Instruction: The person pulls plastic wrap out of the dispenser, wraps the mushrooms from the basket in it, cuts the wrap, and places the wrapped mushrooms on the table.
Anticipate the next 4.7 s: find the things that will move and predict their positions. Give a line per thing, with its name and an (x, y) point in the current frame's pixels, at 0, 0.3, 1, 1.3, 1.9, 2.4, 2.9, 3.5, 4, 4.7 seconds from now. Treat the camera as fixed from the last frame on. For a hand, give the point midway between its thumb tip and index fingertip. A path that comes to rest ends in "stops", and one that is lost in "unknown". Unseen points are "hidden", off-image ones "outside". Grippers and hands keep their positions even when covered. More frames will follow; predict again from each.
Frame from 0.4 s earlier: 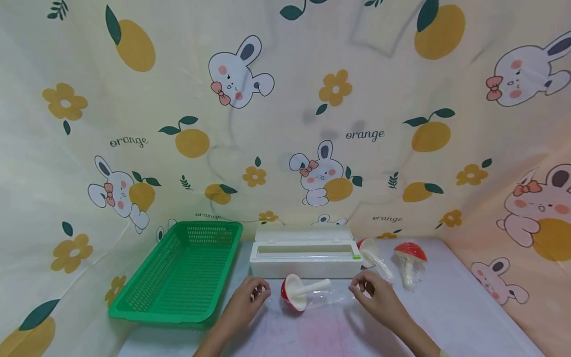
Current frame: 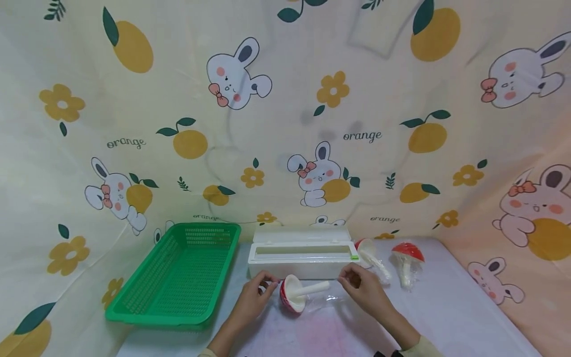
red-capped toy mushroom: (298, 293) (301, 293) (301, 292) (301, 292) (303, 287) (303, 272) (304, 264) (298, 253) (298, 236) (298, 222)
clear plastic wrap sheet: (310, 297) (310, 296) (309, 295) (310, 295) (310, 291) (313, 275) (314, 267) (311, 253) (311, 240) (311, 231)
left hand: (283, 282) (286, 280) (287, 274) (293, 276) (295, 284) (300, 271) (300, 259) (295, 254) (295, 238) (295, 225)
right hand: (345, 279) (336, 278) (335, 288) (330, 294) (332, 286) (333, 273) (331, 272) (329, 253) (330, 237) (331, 224)

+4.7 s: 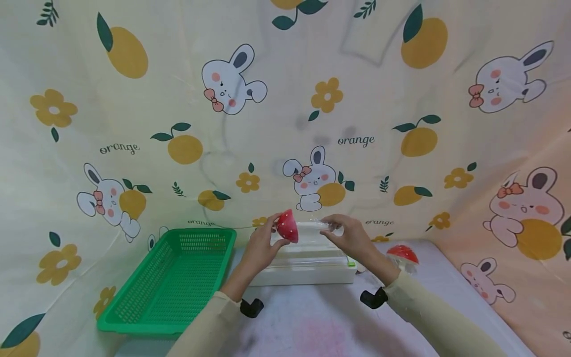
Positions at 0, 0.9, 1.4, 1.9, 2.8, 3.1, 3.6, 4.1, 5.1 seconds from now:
red-capped toy mushroom: (294, 226) (294, 213) (295, 212) (295, 228) (295, 255) (294, 261) (294, 264) (295, 260) (295, 253)
clear plastic wrap sheet: (307, 234) (307, 224) (308, 223) (307, 228) (306, 251) (305, 258) (305, 264) (305, 260) (305, 252)
left hand: (291, 228) (290, 216) (290, 214) (289, 231) (289, 258) (288, 262) (288, 263) (289, 261) (290, 252)
right hand: (327, 228) (327, 216) (327, 213) (325, 223) (324, 252) (324, 259) (323, 262) (322, 260) (322, 257)

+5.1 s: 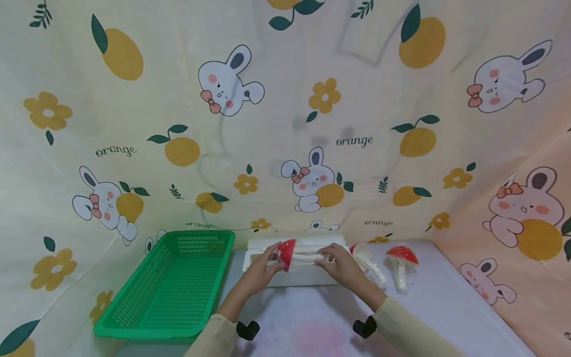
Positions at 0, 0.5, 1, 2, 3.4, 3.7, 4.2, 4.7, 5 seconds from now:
red-capped toy mushroom: (294, 255) (293, 248) (294, 239) (293, 229) (298, 293) (299, 293) (300, 292) (302, 295) (303, 297)
clear plastic wrap sheet: (304, 254) (304, 247) (305, 241) (305, 232) (308, 292) stops
left hand: (289, 254) (288, 246) (288, 238) (288, 228) (294, 288) (295, 288) (296, 293) (298, 289) (301, 280)
right hand: (321, 259) (321, 250) (323, 240) (324, 226) (328, 294) (328, 295) (328, 296) (348, 281) (353, 273)

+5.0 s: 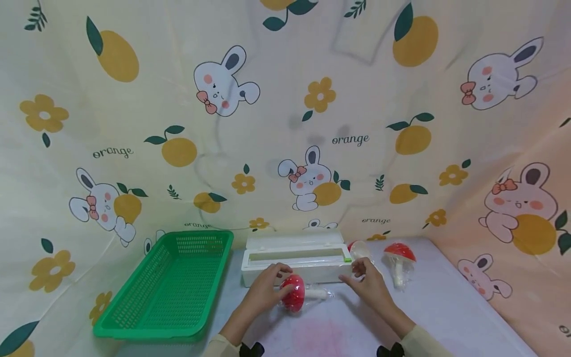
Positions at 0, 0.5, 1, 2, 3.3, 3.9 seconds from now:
left hand: (299, 279) (315, 262) (329, 258) (349, 260) (348, 265) (341, 263)
right hand: (351, 271) (347, 261) stops

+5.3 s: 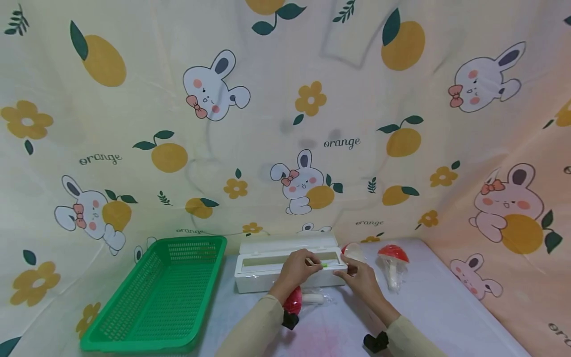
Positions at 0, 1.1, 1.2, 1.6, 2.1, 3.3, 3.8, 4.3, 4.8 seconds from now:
clear plastic wrap sheet: (310, 297) (310, 297) (310, 297) (310, 297) (310, 297) (310, 297) (299, 297) (297, 298) (299, 304)
small green cutter slider: (324, 266) (291, 268) (288, 267) (265, 269) (248, 270) hidden hidden (239, 270) (239, 270)
left hand: (326, 267) (293, 269) (290, 269) (266, 271) (249, 272) (259, 272) (265, 274) (270, 283) (277, 300)
right hand: (343, 264) (343, 263) (344, 263) (343, 263) (344, 263) (343, 263) (343, 268) (345, 280) (346, 298)

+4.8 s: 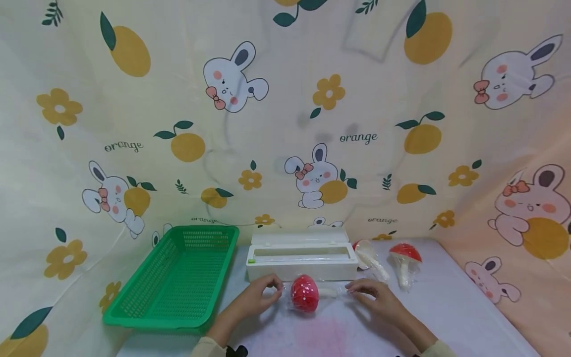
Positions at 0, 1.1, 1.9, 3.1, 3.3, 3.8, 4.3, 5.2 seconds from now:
left hand: (287, 291) (295, 287) (294, 280) (296, 283) (294, 281) (293, 275) (292, 281) (289, 280)
right hand: (356, 293) (330, 287) (327, 287) (329, 295) (329, 292) (328, 288) (328, 287) (320, 292)

